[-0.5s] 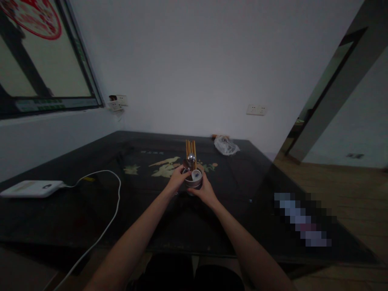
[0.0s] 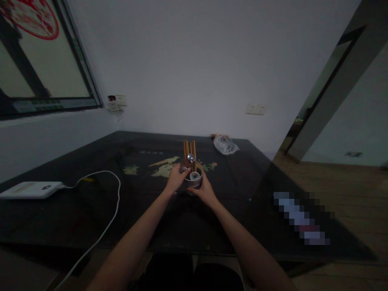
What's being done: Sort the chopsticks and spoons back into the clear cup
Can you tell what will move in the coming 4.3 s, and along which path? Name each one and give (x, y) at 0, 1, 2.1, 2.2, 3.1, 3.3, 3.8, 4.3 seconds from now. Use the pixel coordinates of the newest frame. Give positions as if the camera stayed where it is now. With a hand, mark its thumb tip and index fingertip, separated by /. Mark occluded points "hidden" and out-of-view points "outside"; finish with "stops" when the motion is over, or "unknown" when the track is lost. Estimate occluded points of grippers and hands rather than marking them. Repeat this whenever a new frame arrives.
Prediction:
bunch of wooden chopsticks with metal spoon: (186, 158) (185, 156) (155, 162) (155, 163) (158, 173) stops
left hand: (191, 169)/(189, 169) (189, 164)/(191, 167) (155, 169)/(155, 166) (155, 170)/(156, 166) (158, 177)/(160, 173) (159, 178)/(160, 173) (159, 181)/(159, 176) (159, 181)/(159, 179)

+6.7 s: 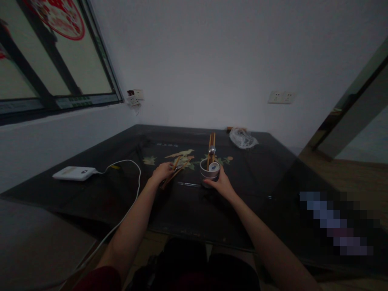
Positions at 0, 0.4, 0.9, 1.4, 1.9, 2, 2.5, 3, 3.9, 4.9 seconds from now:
bunch of wooden chopsticks with metal spoon: (212, 150) (212, 150) (212, 150) (212, 150) (212, 150) (212, 150) (212, 151) (212, 150) (228, 125) (186, 155)
left hand: (173, 171)/(174, 167) (174, 168)/(171, 168) (173, 167)/(171, 166) (193, 167)/(195, 165) (207, 179)/(204, 162) (208, 181)/(205, 164) (211, 185)/(208, 166) (211, 185)/(209, 166) (211, 185)/(208, 166) (181, 155)/(185, 158)
right hand: (204, 180)/(214, 162) (204, 180)/(213, 162) (204, 180)/(213, 162) (204, 181)/(213, 161) (219, 158)/(220, 152) (214, 157)/(214, 152) (205, 159)/(203, 159) (205, 151)/(204, 158) (223, 118)/(218, 127) (184, 147)/(179, 151)

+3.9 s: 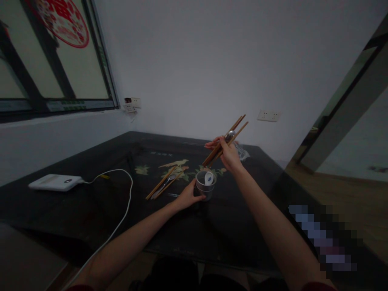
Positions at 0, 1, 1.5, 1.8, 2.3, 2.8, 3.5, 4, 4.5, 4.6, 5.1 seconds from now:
bunch of wooden chopsticks with metal spoon: (226, 140) (183, 166) (180, 179) (177, 183) (174, 188) stops
left hand: (206, 197)/(204, 178) (178, 166)/(182, 169) (178, 179)/(179, 181) (176, 181)/(176, 184) (174, 184)/(173, 185) (173, 185)/(172, 184) (174, 180)/(171, 180) (171, 176)/(171, 177) (180, 175)/(181, 175) (181, 175)/(182, 175) (199, 166)/(200, 166)
right hand: (221, 133)/(215, 141) (182, 158)/(176, 162) (178, 166)/(174, 171) unknown

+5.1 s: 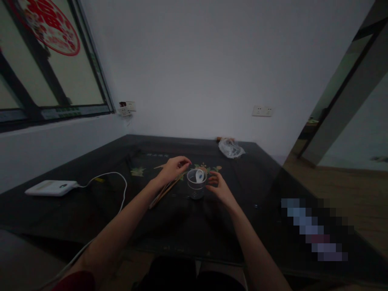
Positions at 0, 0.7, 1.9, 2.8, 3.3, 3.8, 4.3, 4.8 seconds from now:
white ceramic soup spoon: (199, 176) (200, 176) (168, 157) (163, 171) (163, 169) (167, 173) stops
left hand: (189, 165)/(190, 165) (200, 172)/(201, 170) (162, 156)/(161, 153) (157, 174)/(160, 168) (158, 172)/(160, 166) (161, 174)/(165, 170) (163, 175)/(166, 170) (164, 176)/(167, 170)
right hand: (205, 187)/(209, 174) (193, 194)/(200, 176) stops

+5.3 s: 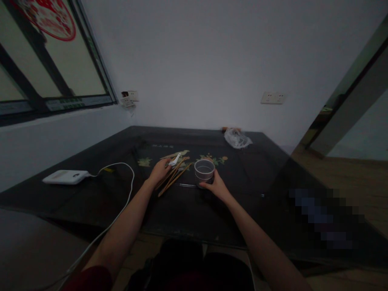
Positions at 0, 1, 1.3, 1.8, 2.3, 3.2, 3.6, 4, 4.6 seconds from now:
clear plastic cup: (204, 172) (204, 172) (199, 166) (153, 155) (151, 160) stops
left hand: (171, 165)/(173, 160) (205, 185)/(202, 167) (201, 178)/(196, 161) (160, 159)/(152, 153) (158, 165)/(148, 159) unknown
right hand: (200, 183)/(206, 167) (202, 186)/(205, 171) (201, 183)/(208, 165) (202, 185)/(204, 171) (204, 185)/(202, 181) (203, 185)/(202, 182) (208, 175)/(206, 172) (214, 178)/(216, 186) (213, 180)/(214, 186)

